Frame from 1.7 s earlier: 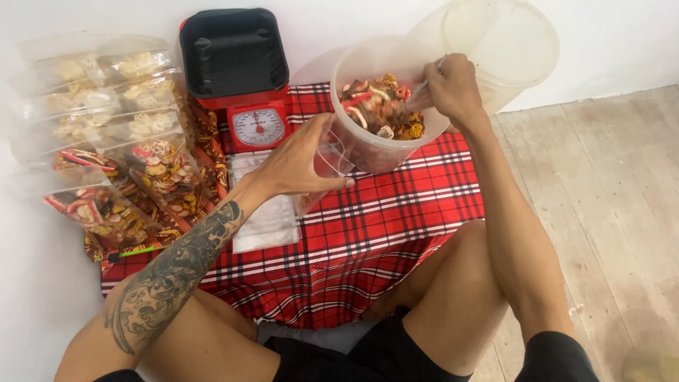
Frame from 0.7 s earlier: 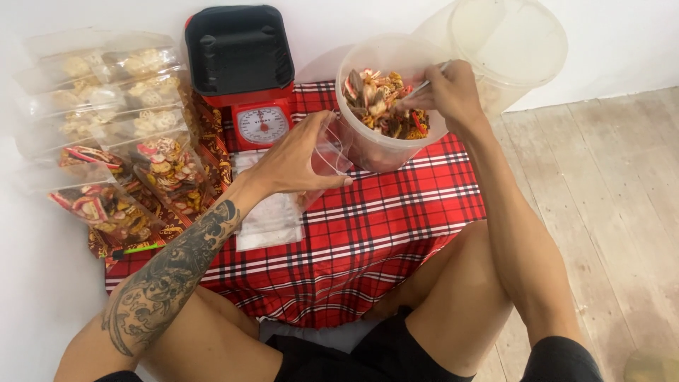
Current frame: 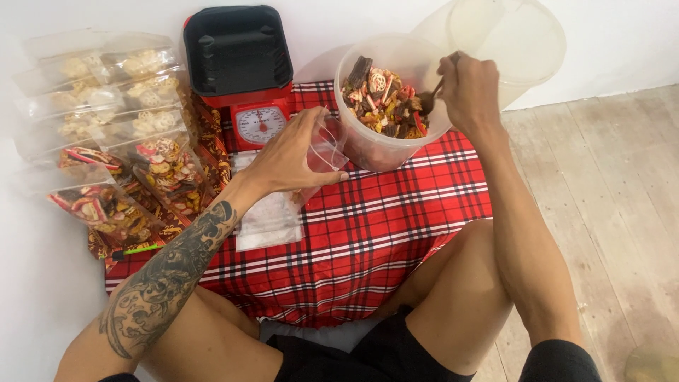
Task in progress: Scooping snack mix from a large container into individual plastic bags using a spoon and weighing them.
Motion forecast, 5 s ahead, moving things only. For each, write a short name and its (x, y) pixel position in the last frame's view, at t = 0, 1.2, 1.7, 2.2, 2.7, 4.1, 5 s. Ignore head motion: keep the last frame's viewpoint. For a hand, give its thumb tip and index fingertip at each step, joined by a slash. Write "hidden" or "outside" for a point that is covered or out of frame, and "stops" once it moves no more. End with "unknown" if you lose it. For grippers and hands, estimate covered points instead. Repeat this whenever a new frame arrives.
metal spoon: (435, 92) (405, 89) (368, 88) (420, 71) (404, 86) (339, 113) (338, 115)
left hand: (342, 181)/(324, 108) (343, 175)/(318, 105) (344, 169)/(316, 101) (341, 169)/(312, 102) (340, 169)/(313, 102) (342, 165)/(319, 95) (340, 169)/(321, 92)
right hand: (444, 60)/(438, 74) (438, 57)/(424, 70) (400, 55)/(386, 66) (442, 44)/(432, 60) (420, 62)/(409, 78) (331, 113)/(333, 123) (348, 128)/(333, 122)

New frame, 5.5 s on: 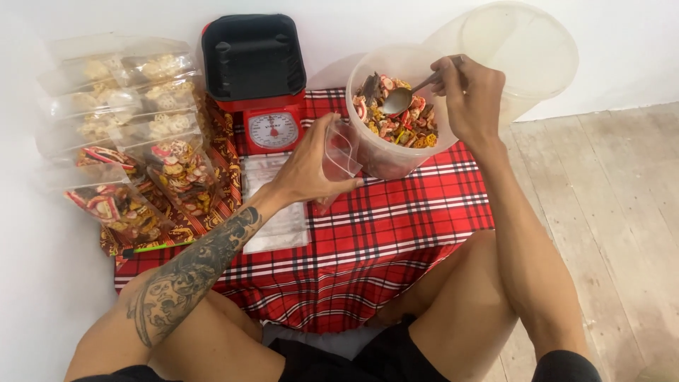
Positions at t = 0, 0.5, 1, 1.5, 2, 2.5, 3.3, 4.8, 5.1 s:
metal spoon: (417, 88) (420, 94) (428, 100) (427, 89) (359, 111) (437, 86) (428, 95) (410, 89) (424, 84)
clear zip pouch for snack mix: (338, 159) (332, 152) (332, 149) stops
left hand: (357, 186)/(335, 114) (347, 180)/(331, 105) (345, 178)/(333, 102) (344, 177)/(331, 103) (344, 174)/(329, 100) stops
right hand: (441, 63)/(434, 68) (435, 75)/(427, 83) (454, 78)/(442, 88) (461, 63)/(449, 72) (375, 88)/(369, 88) (447, 71)/(444, 70) (457, 71)/(445, 78) (436, 72)/(425, 77) (455, 64)/(441, 70)

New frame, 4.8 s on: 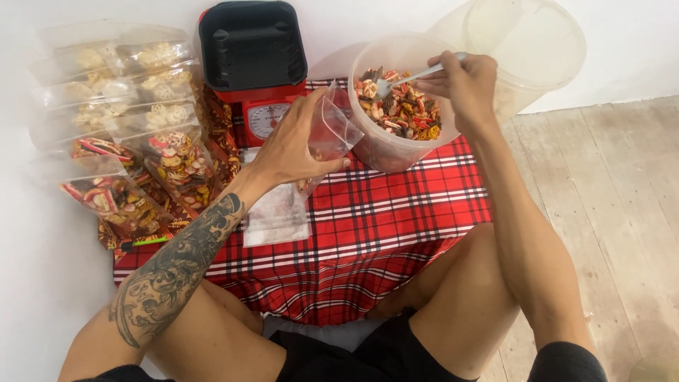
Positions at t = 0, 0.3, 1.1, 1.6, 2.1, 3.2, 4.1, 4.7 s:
metal spoon: (414, 76) (429, 71) (343, 107) (340, 117) (413, 77) (430, 69) (410, 65) (413, 92)
right hand: (442, 59)/(429, 64) (462, 50)/(447, 57) (360, 98)/(352, 91) (348, 123)/(348, 125) (434, 54)/(429, 53) (466, 45)/(452, 55) (446, 31)/(433, 36) (432, 68)/(422, 79)

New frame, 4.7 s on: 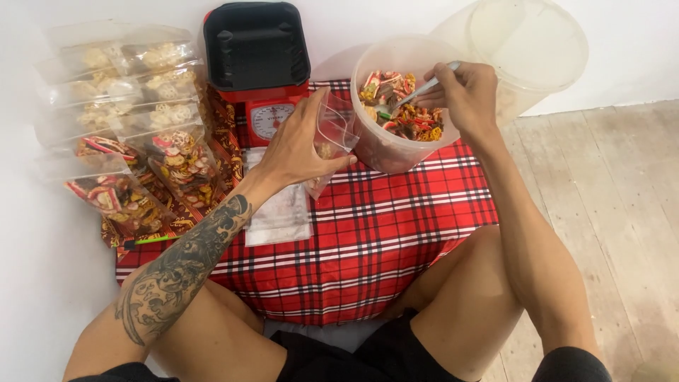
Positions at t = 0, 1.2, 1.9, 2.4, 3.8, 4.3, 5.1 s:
metal spoon: (417, 92) (352, 100) (429, 86) (409, 89) stops
clear zip pouch for snack mix: (332, 141) (332, 141) (331, 140) (326, 130) (312, 96) (307, 76) (303, 99)
left hand: (350, 161)/(326, 87) (352, 162)/(326, 87) (352, 162)/(324, 86) (357, 145)/(316, 72) (286, 118)/(292, 118) (286, 130)/(286, 128) (292, 129)/(293, 123)
right hand: (436, 68)/(426, 80) (373, 74)/(366, 74) (440, 59)/(468, 22) (340, 147)/(346, 126) (358, 76)/(358, 68) (354, 116)/(351, 113) (351, 130)/(351, 127)

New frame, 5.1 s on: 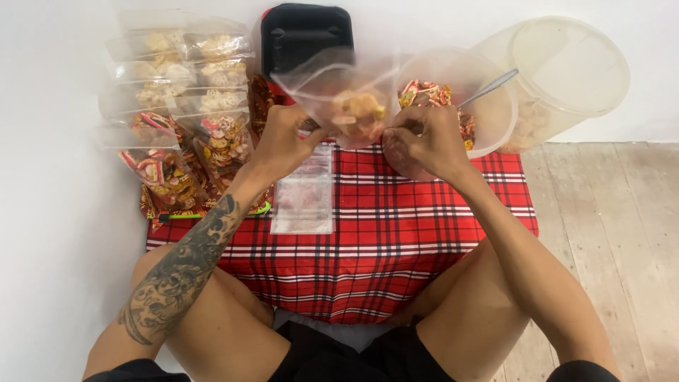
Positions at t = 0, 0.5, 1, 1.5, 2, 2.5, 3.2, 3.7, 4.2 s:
clear zip pouch for snack mix: (348, 98) (371, 84) (371, 86) (364, 79) (361, 83) (356, 116) (359, 128) (362, 121) (375, 103)
left hand: (333, 125)/(336, 119) (337, 129)/(339, 121) (339, 129)/(340, 121) (328, 127)/(324, 117) (335, 131)/(336, 122) (339, 119)/(335, 108) (358, 125)/(358, 129) (360, 128)/(353, 94) (326, 142)/(334, 139)
right hand: (389, 132)/(390, 130) (378, 144)/(379, 145) (376, 143)/(378, 142) (394, 134)/(393, 129) (374, 137)/(376, 135) (379, 128)/(377, 121) (365, 135)/(371, 120) (383, 113)/(382, 97) (395, 94)/(393, 90)

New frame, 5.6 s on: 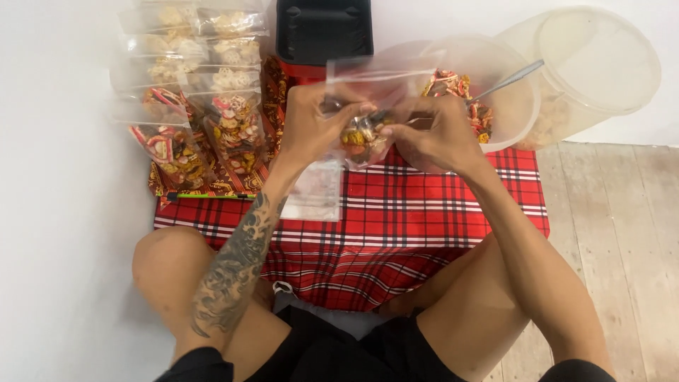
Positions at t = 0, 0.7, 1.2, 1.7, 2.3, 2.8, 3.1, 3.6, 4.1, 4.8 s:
clear zip pouch for snack mix: (371, 108) (378, 106) (401, 93) (392, 95) (418, 77) (432, 72) (426, 69) (428, 60) (429, 59) (433, 55)
left hand: (373, 108)/(370, 106) (370, 111)/(370, 113) (405, 124)/(392, 101) (378, 112)/(367, 109) (354, 90)/(341, 81) (389, 131)/(396, 119) (391, 129)/(391, 123) (378, 116)/(373, 120) (357, 91)/(366, 96) (353, 109)/(351, 121)
right hand: (381, 136)/(387, 125) (378, 122)/(389, 119) (383, 127)/(379, 98) (389, 125)/(391, 116) (435, 80)/(433, 75) (445, 81)/(439, 79) (439, 85)/(435, 84) (444, 74)/(440, 81) (434, 76)/(431, 80) (442, 66)/(441, 74)

